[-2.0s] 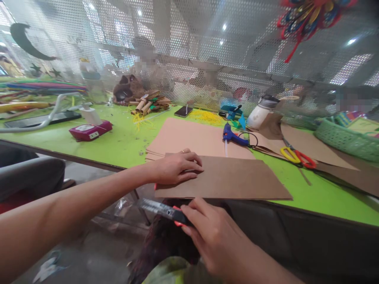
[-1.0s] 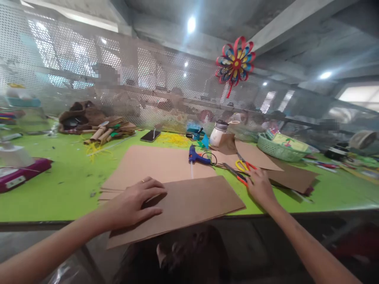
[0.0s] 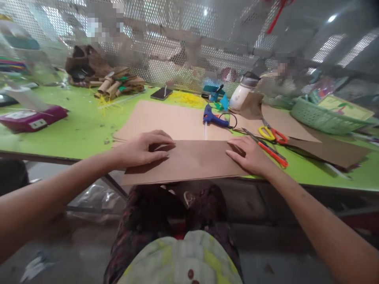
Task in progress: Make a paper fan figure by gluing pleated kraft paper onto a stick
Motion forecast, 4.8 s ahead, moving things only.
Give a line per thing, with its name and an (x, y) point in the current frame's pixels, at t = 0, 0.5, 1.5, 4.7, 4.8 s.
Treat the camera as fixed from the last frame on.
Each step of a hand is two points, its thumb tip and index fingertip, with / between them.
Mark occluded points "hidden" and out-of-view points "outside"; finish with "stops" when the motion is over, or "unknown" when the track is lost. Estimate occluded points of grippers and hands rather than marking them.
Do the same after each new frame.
kraft paper strip with folded end: (189, 160) (193, 161) (189, 165) (163, 158) (172, 157)
left hand: (169, 156)/(176, 147) (168, 154)/(176, 149) (164, 152)/(172, 151) (160, 100)/(161, 100) (169, 95)/(170, 95)

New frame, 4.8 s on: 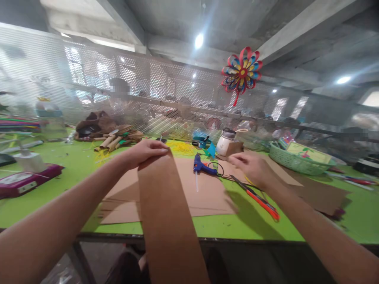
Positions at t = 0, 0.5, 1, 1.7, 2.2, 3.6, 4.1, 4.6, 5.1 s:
kraft paper strip with folded end: (168, 217) (179, 218) (183, 208) (186, 205) (188, 207) (192, 205) (190, 209) stops
left hand: (168, 155)/(169, 154) (179, 157)/(180, 160) (184, 168)/(185, 174) (186, 170)/(191, 166) (188, 173)/(192, 168) (185, 174)/(189, 171) (192, 176)/(188, 184) (191, 174)/(186, 182) (189, 173)/(183, 181)
right hand: (233, 160)/(230, 161) (186, 170)/(191, 175) (194, 170)/(195, 172) (197, 170)/(194, 166) (195, 171)/(194, 167) (199, 173)/(197, 170) (193, 178)/(190, 178) (194, 176)/(192, 175) (198, 174)/(197, 172)

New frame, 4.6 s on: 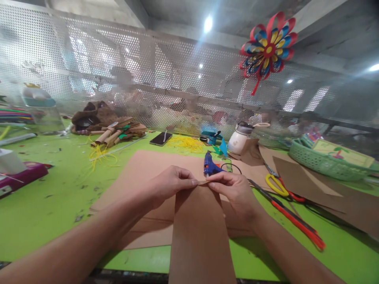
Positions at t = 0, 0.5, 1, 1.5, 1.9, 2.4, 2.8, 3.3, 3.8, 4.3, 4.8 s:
kraft paper strip with folded end: (200, 234) (201, 232) (201, 233) (205, 232) (204, 236) (207, 235) (209, 234) (209, 237) (213, 236) stops
left hand: (204, 183)/(197, 191) (201, 180)/(193, 189) (203, 181)/(198, 189) (204, 180)/(197, 189) (207, 184)/(201, 194) (209, 185)/(197, 197) (209, 185)/(197, 198) (205, 186)/(197, 197) (205, 186)/(186, 199) (205, 188)/(193, 200) (202, 192)/(189, 200)
right hand: (208, 185)/(205, 182) (213, 181)/(212, 178) (205, 179)/(203, 182) (208, 179)/(209, 181) (206, 181)/(205, 188) (208, 181)/(207, 187) (207, 183)/(210, 187) (205, 184)/(207, 186) (208, 184)/(210, 187) (206, 185)/(208, 188) (205, 187)/(209, 191)

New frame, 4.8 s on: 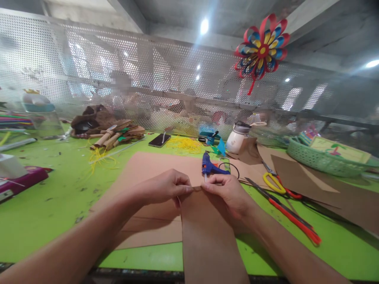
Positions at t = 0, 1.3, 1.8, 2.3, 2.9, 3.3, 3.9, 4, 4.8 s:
kraft paper strip with folded end: (210, 236) (193, 240) (214, 244) (182, 227) (191, 247) (192, 237) (196, 230) (194, 231) (191, 234)
left hand: (198, 191)/(187, 199) (187, 192)/(183, 195) (199, 195)/(197, 194) unknown
right hand: (202, 186)/(206, 190) (205, 189)/(210, 193) (207, 195)/(196, 186) (211, 180)/(207, 181) (198, 189)/(198, 190) (205, 185)/(201, 180) (212, 185)/(205, 180) (210, 186)/(202, 182) (201, 190)/(199, 193)

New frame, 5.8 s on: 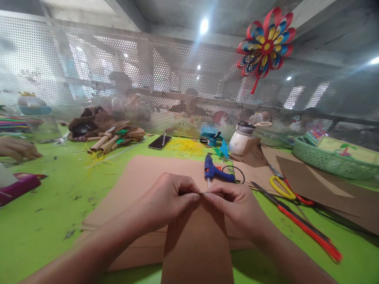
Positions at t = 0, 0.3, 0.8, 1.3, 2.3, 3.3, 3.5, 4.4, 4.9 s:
kraft paper strip with folded end: (197, 241) (196, 240) (198, 236) (196, 235) (198, 243) (202, 246) (205, 245) (205, 247) (202, 242)
left hand: (198, 199)/(200, 203) (200, 197)/(200, 207) (202, 198)/(204, 205) (200, 194)/(201, 204) (202, 197)/(199, 208) (195, 203)/(191, 215) (193, 204)/(186, 218) (198, 201)/(194, 209) (196, 193)/(184, 204)
right hand: (204, 197)/(203, 203) (205, 199)/(202, 204) (210, 201)/(205, 201) (212, 195)/(212, 202) (208, 194)/(206, 204) (203, 200)/(202, 209) (204, 199)/(204, 208) (202, 198)/(204, 208) (208, 191)/(210, 205)

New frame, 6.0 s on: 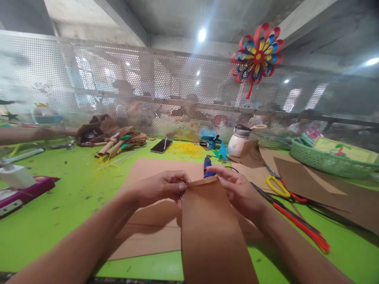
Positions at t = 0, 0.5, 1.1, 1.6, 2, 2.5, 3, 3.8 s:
kraft paper strip with folded end: (213, 232) (181, 227) (195, 245) (192, 239) (190, 241) (191, 243) (191, 239) (196, 235)
left hand: (191, 188)/(192, 192) (205, 211)/(209, 215) (199, 196)/(197, 200) (190, 197)/(192, 195) (198, 194)/(189, 204) (203, 196)/(191, 209) (199, 194)/(195, 205) (197, 192)/(198, 199)
right hand: (216, 181)/(207, 174) (210, 201)/(209, 201) (197, 202)/(198, 206) (202, 197)/(201, 193) (201, 202)/(194, 204) (204, 202)/(197, 206) (208, 199)/(200, 189) (207, 193)/(200, 196)

